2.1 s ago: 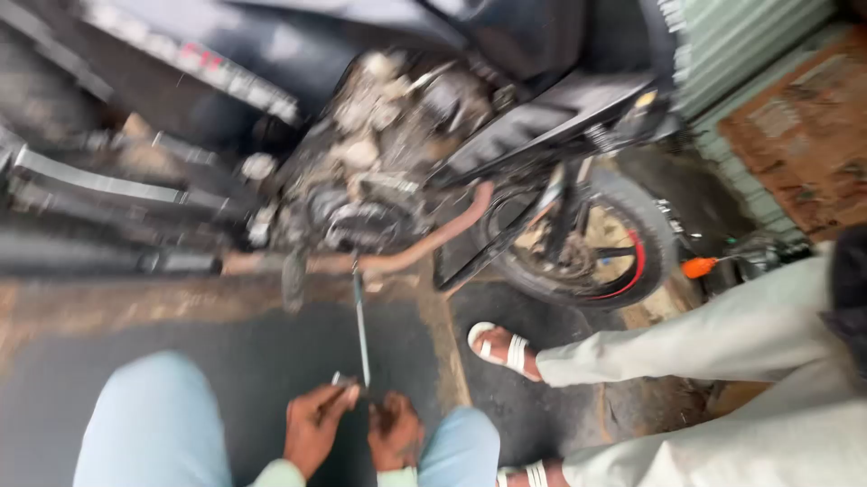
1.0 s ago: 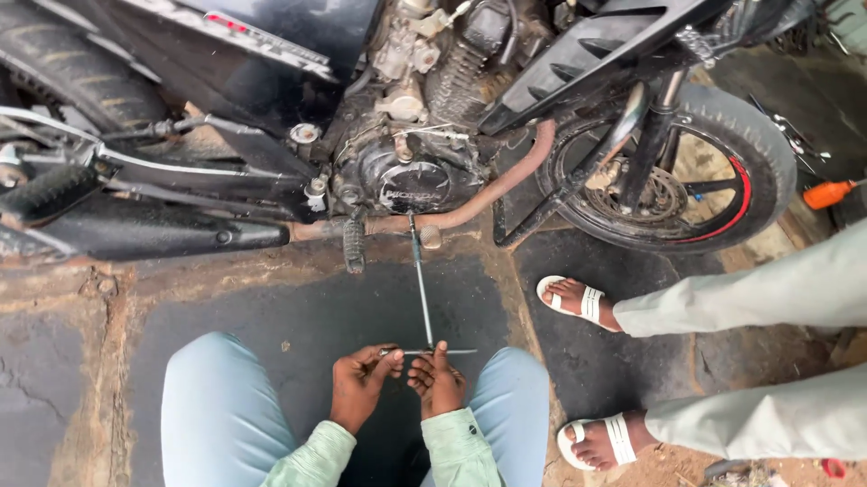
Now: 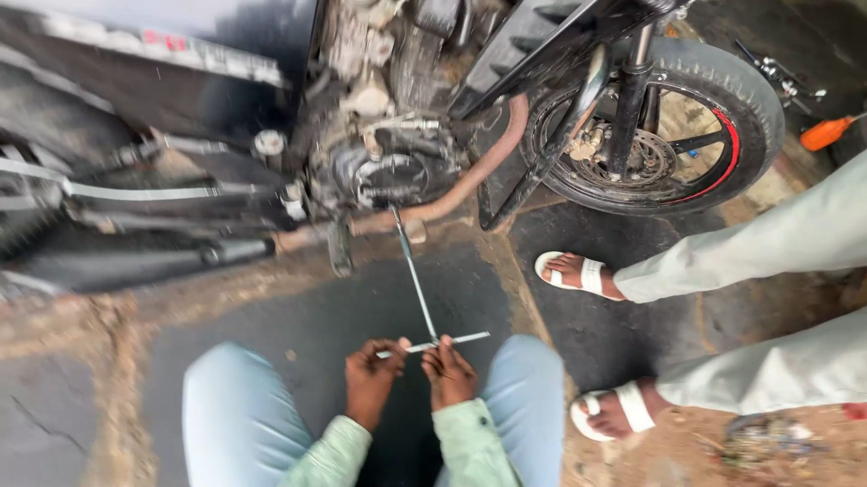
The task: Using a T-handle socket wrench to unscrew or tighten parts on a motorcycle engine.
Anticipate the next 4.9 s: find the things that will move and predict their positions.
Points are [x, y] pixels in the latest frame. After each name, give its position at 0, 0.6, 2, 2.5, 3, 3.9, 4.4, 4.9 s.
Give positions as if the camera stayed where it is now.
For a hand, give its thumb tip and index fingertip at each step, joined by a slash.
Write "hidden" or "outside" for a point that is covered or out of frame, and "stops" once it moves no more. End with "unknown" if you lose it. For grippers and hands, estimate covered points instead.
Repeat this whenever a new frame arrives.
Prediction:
left hand: [402, 350]/[401, 348] [419, 341]/[415, 333] [422, 353]/[390, 327] [402, 350]/[399, 344] [413, 347]/[405, 335] [411, 347]/[407, 341] [408, 344]/[378, 326] [396, 347]/[397, 342]
right hand: [447, 342]/[437, 347] [424, 349]/[439, 339] [412, 351]/[413, 345] [435, 340]/[426, 350] [410, 355]/[414, 343] [424, 341]/[423, 354] [419, 348]/[416, 345] [423, 336]/[413, 352]

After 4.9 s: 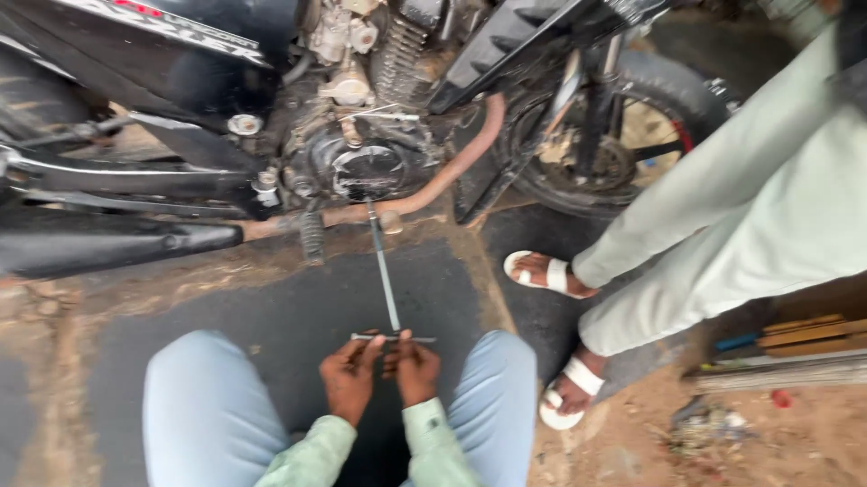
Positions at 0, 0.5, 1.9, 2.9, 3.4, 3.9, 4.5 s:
left hand: [378, 342]/[378, 337] [392, 342]/[379, 328] [372, 334]/[350, 328] [383, 339]/[381, 329] [381, 341]/[382, 339] [385, 342]/[381, 340] [395, 345]/[405, 348]
right hand: [404, 333]/[393, 348] [391, 342]/[396, 339] [401, 338]/[395, 346] [390, 341]/[402, 338] [418, 333]/[402, 347] [391, 345]/[401, 336] [426, 336]/[417, 340]

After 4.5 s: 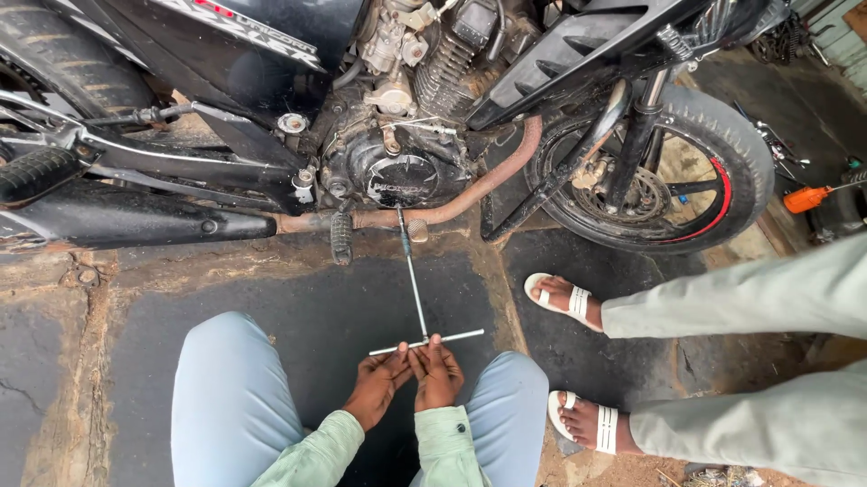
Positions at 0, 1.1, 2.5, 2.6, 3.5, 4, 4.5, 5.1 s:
left hand: [404, 346]/[413, 350] [385, 346]/[371, 361] [388, 343]/[388, 340] [389, 341]/[389, 341] [387, 343]/[371, 338] [392, 344]/[388, 331] [409, 352]/[373, 321] [394, 340]/[389, 340]
right hand: [435, 341]/[426, 344] [423, 341]/[417, 348] [412, 346]/[404, 351] [405, 351]/[406, 354] [424, 343]/[406, 350] [395, 352]/[406, 348] [395, 349]/[398, 344] [413, 344]/[411, 350]

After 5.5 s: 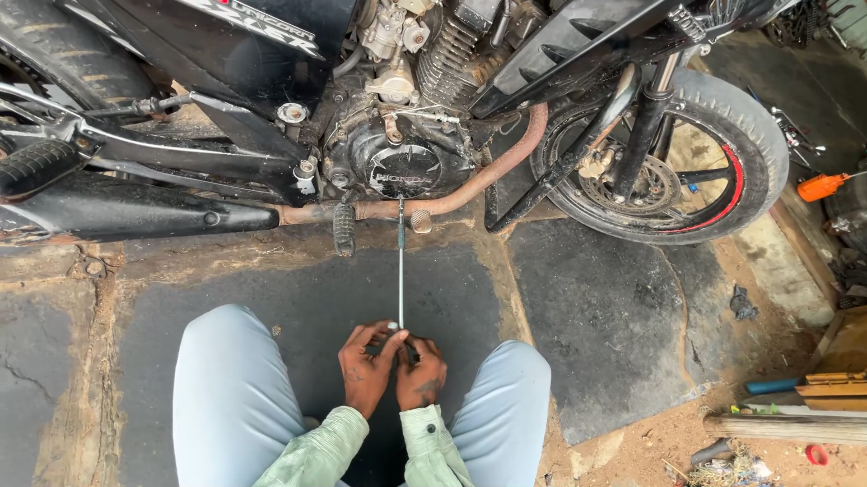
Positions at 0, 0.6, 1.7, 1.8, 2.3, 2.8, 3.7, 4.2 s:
metal T-handle socket wrench: [401, 271] [408, 272] stops
left hand: [403, 335]/[390, 323] [379, 338]/[350, 336] [387, 332]/[374, 333] [388, 339]/[377, 346] [407, 330]/[402, 338] [403, 330]/[398, 326] [415, 336]/[433, 344] [425, 350]/[418, 353]
right hand: [399, 340]/[406, 335] [432, 335]/[416, 341] [406, 334]/[412, 330] [409, 336]/[412, 335] [434, 333]/[410, 334] [402, 337]/[425, 328] [406, 324]/[421, 306] [414, 341]/[422, 329]

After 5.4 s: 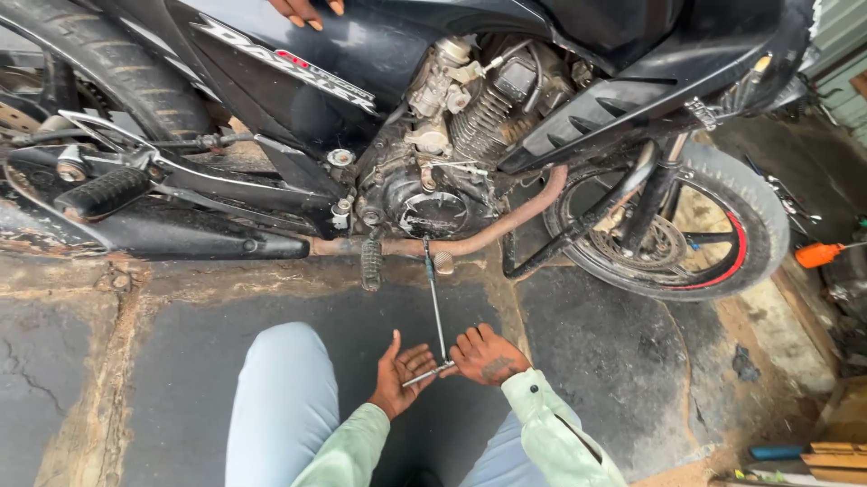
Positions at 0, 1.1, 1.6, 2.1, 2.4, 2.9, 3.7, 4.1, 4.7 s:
left hand: [393, 332]/[425, 347] [370, 327]/[443, 317] [384, 322]/[447, 331] [422, 331]/[438, 333] [430, 332]/[438, 334] [430, 333]/[440, 337] [400, 316]/[406, 323] [401, 315]/[428, 326] [418, 325]/[436, 333]
right hand: [448, 371]/[472, 353] [444, 378]/[471, 362] [429, 383]/[465, 369] [427, 380]/[467, 369] [423, 381]/[466, 370] [419, 384]/[454, 371] [425, 363]/[447, 334] [419, 357]/[439, 327] [424, 370]/[442, 338]

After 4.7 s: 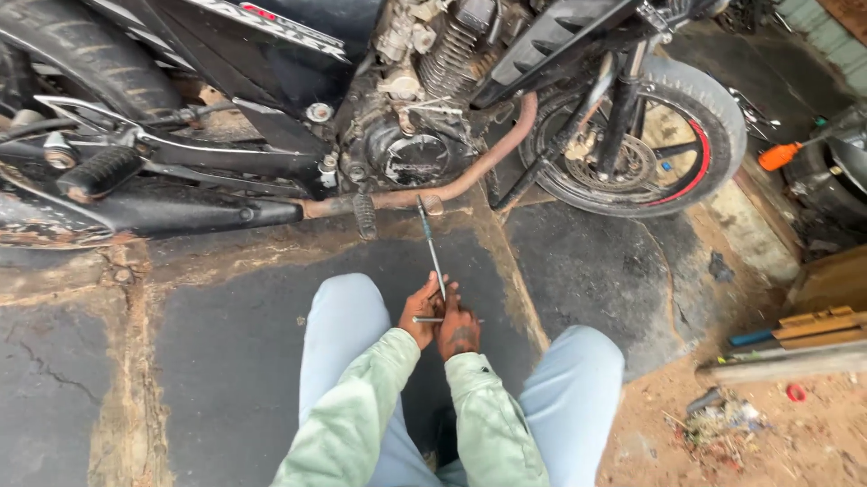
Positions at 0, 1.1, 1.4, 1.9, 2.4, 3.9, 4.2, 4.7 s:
metal T-handle socket wrench: [435, 262] [459, 253] [459, 251] [456, 248] [454, 246] [459, 245] [461, 255] [445, 254]
left hand: [429, 273]/[447, 280] [459, 320]/[455, 276] [453, 301]/[442, 265] [451, 299]/[447, 276] [455, 298]/[451, 277] [451, 308]/[451, 301] [454, 307]/[449, 306] [455, 306]/[445, 309]
right hand: [440, 315]/[452, 284] [468, 283]/[451, 280] [470, 281]/[452, 278] [470, 279]/[453, 276] [468, 280]/[452, 276] [471, 267]/[470, 268] [526, 239]/[522, 239] [553, 211]/[619, 171]

